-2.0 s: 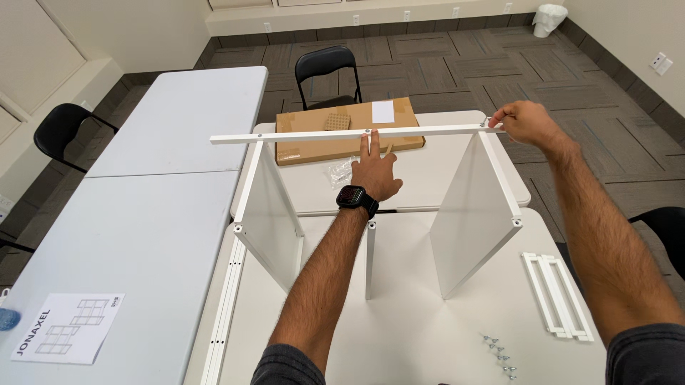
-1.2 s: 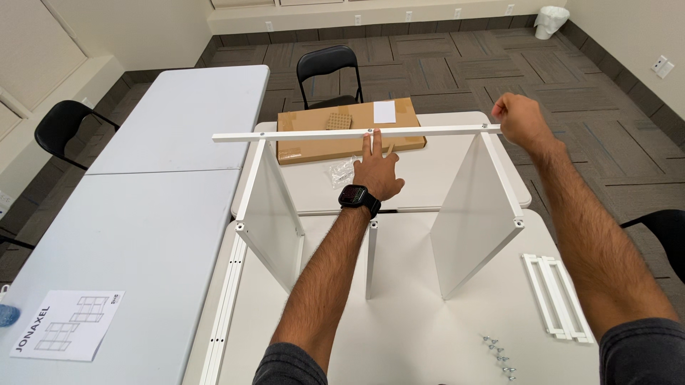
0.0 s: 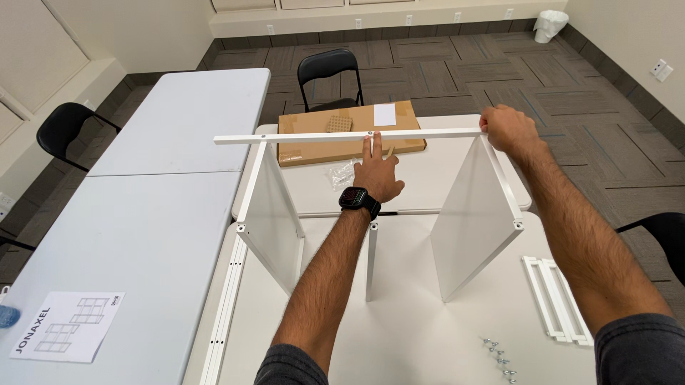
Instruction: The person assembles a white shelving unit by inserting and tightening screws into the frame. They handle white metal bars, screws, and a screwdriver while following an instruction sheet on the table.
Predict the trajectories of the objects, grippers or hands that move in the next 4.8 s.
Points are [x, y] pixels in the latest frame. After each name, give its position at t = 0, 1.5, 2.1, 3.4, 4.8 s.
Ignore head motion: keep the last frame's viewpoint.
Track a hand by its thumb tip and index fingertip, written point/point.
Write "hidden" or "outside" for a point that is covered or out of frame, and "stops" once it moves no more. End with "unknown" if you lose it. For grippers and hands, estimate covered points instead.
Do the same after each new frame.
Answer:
small metal Allen key: [483, 127] [482, 128] [481, 127] [519, 221] [529, 365]
right hand: [481, 126]/[487, 128] [483, 126]/[483, 130] [484, 126]/[481, 127] [525, 222]/[517, 216] [526, 366]/[529, 364]

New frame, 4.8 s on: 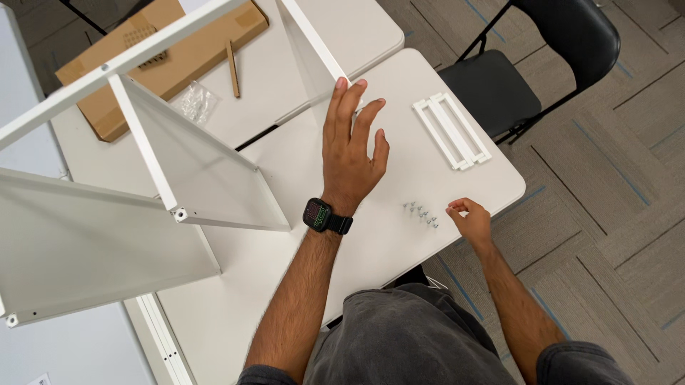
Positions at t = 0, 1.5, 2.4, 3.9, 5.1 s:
small metal Allen key: [449, 206] [453, 187] hidden [124, 56] [129, 54]
silver screw: [105, 67] [105, 67] [105, 67] [125, 65] [131, 63]
left hand: [379, 126]/[382, 99] [372, 142]/[371, 92] [182, 103]/[106, 71] [174, 106]/[115, 74] [172, 105]/[115, 69]
right hand: [448, 209]/[450, 205] [463, 193]/[451, 190] [268, 116]/[257, 105] [120, 56]/[125, 57] [155, 58]/[161, 64]

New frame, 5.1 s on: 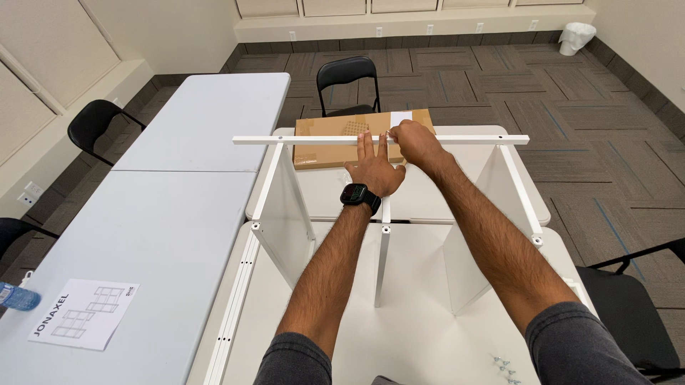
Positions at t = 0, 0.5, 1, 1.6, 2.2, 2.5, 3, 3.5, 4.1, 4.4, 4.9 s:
small metal Allen key: [389, 134] [390, 133] [391, 130] [381, 122] [387, 134] [393, 134] [391, 127] [383, 135] [395, 128] [380, 125] [388, 136]
right hand: [399, 142]/[400, 146] [404, 139]/[400, 141] [396, 128]/[396, 126] [381, 125]/[377, 113] [392, 134]/[378, 139] [406, 134]/[390, 141] [401, 124]/[395, 130] [394, 131]/[376, 140] [407, 124]/[398, 132] [398, 126]/[382, 125] [405, 126]/[388, 140]

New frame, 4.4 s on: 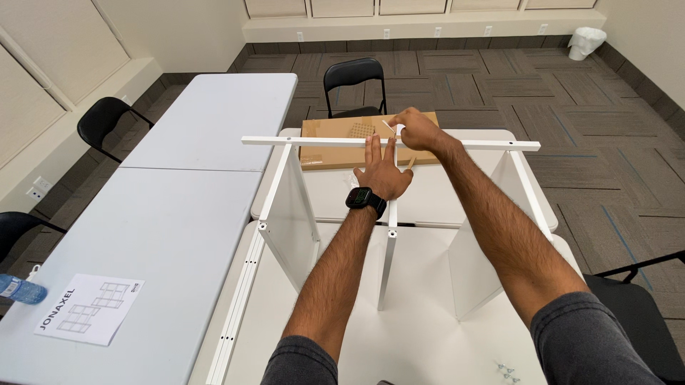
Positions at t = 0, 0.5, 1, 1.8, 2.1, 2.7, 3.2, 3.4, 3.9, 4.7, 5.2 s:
small metal Allen key: [389, 126] [396, 138] [397, 128] [403, 136] [401, 128] [393, 138] [401, 129] [396, 127] [394, 137] [386, 135] [402, 130]
right hand: [407, 128]/[391, 127] [414, 128]/[396, 141] [413, 126]/[400, 129] [416, 128]/[405, 142] [416, 123]/[406, 132] [406, 135]/[389, 144] [420, 121]/[407, 133] [409, 126]/[396, 126] [405, 136]/[391, 145] [404, 133]/[382, 131] [424, 125]/[410, 137]

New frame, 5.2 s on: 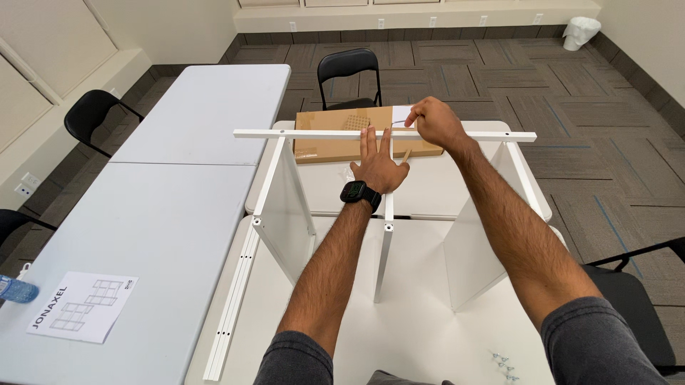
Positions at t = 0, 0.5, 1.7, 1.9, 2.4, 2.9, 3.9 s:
right hand: [421, 117]/[406, 129] [383, 122]/[385, 120] [413, 114]/[407, 115] [400, 116]/[403, 122] [384, 126]/[393, 129] [385, 130]/[391, 128] [391, 123]/[395, 121]

